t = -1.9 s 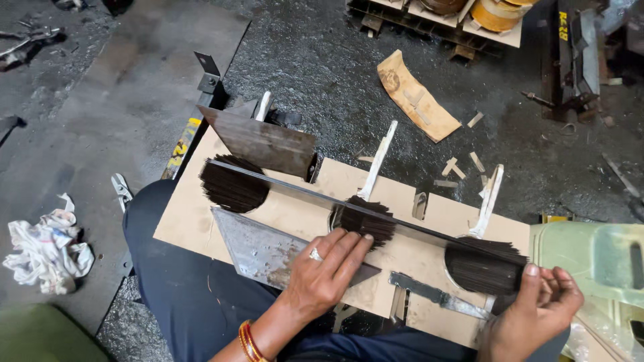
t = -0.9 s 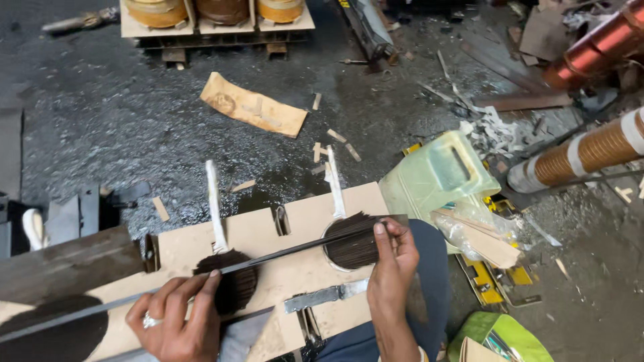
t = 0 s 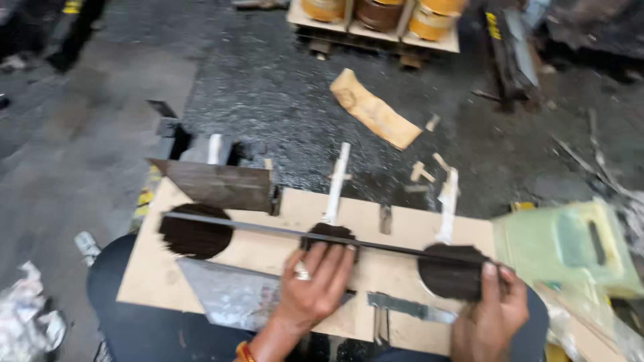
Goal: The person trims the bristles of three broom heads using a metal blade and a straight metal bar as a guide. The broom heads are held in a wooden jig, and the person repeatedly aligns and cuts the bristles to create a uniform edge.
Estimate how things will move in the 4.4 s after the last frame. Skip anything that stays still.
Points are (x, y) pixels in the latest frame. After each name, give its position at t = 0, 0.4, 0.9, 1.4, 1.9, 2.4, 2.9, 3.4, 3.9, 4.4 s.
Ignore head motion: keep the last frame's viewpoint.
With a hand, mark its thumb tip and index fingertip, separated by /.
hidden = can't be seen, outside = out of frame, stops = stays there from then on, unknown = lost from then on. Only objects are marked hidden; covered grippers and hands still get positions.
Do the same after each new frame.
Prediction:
long straight metal strip: (330, 239) (326, 237) (324, 236) stops
short trapezoid steel sheet: hidden hidden hidden hidden hidden hidden (264, 302) (261, 306) (260, 322) (445, 289)
left hand: (340, 265)/(345, 246) (339, 271)/(343, 239) (336, 262)/(343, 237) (328, 246)/(333, 235) (295, 252)/(295, 230) (374, 332)/(394, 315) outside/(390, 340) (262, 355)/(267, 270) outside/(261, 282) (393, 347)/(390, 263)
right hand: (486, 273)/(497, 270) (500, 265)/(504, 265) (491, 267)/(498, 268) (484, 267)/(491, 267) (425, 328)/(429, 311) (472, 336)/(521, 332) (489, 329)/(517, 326) (317, 330)/(314, 314) (324, 329)/(323, 308) (474, 320)/(482, 294)

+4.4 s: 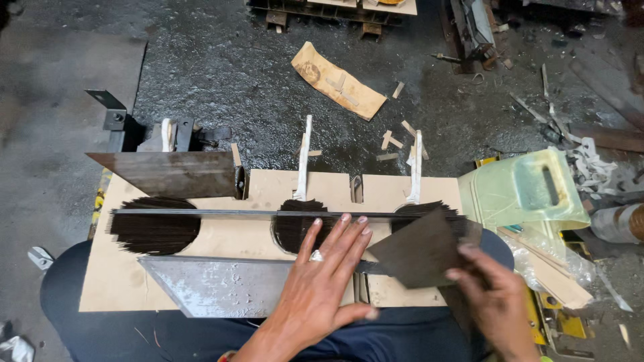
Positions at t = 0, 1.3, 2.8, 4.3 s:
knife with dark taped handle: (376, 268) (376, 268) (376, 268) (410, 276)
short trapezoid steel sheet: (421, 249) (380, 215) (387, 216) hidden
pointed trapezoid steel sheet: (226, 285) (226, 285) (226, 285) (216, 304)
left hand: (374, 310)/(363, 230) (328, 230)/(335, 205) (355, 218)/(353, 220) (252, 327)/(252, 275)
right hand: (449, 274)/(454, 249) (437, 228)/(404, 200) (421, 234)/(411, 218) (343, 296)/(340, 271)

